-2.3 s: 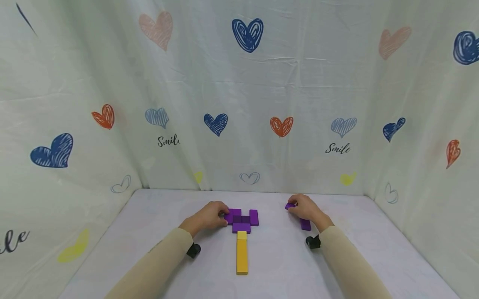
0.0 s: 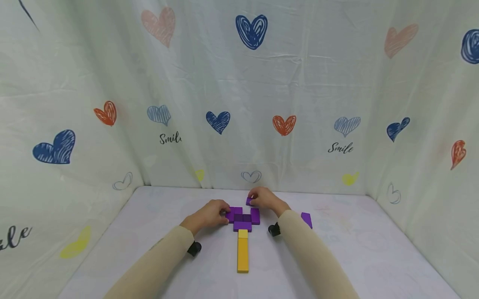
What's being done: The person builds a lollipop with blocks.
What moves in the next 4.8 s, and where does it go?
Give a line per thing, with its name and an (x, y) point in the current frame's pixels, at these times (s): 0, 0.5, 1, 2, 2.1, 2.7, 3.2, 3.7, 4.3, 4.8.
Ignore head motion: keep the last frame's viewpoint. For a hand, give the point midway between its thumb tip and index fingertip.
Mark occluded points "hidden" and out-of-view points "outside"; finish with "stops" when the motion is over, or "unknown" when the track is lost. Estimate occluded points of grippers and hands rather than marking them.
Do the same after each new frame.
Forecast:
small purple square block: (249, 201) (246, 204) (246, 206) (246, 210) stops
right hand: (246, 202) (243, 205) (242, 207) (242, 211) (242, 211) (242, 212) (242, 209) (251, 210) (269, 214) (287, 214)

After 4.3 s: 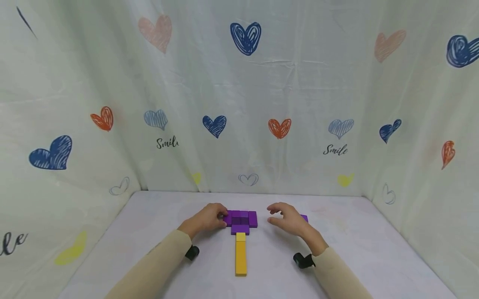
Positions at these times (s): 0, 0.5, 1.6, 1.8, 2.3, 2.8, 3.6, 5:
purple rectangular block: (304, 219) hidden (304, 220) (301, 220) (297, 221) (292, 218) (272, 208) (241, 206)
right hand: (266, 216) (284, 216) (299, 224) (299, 225) (298, 225) (293, 222) (274, 209) (241, 207)

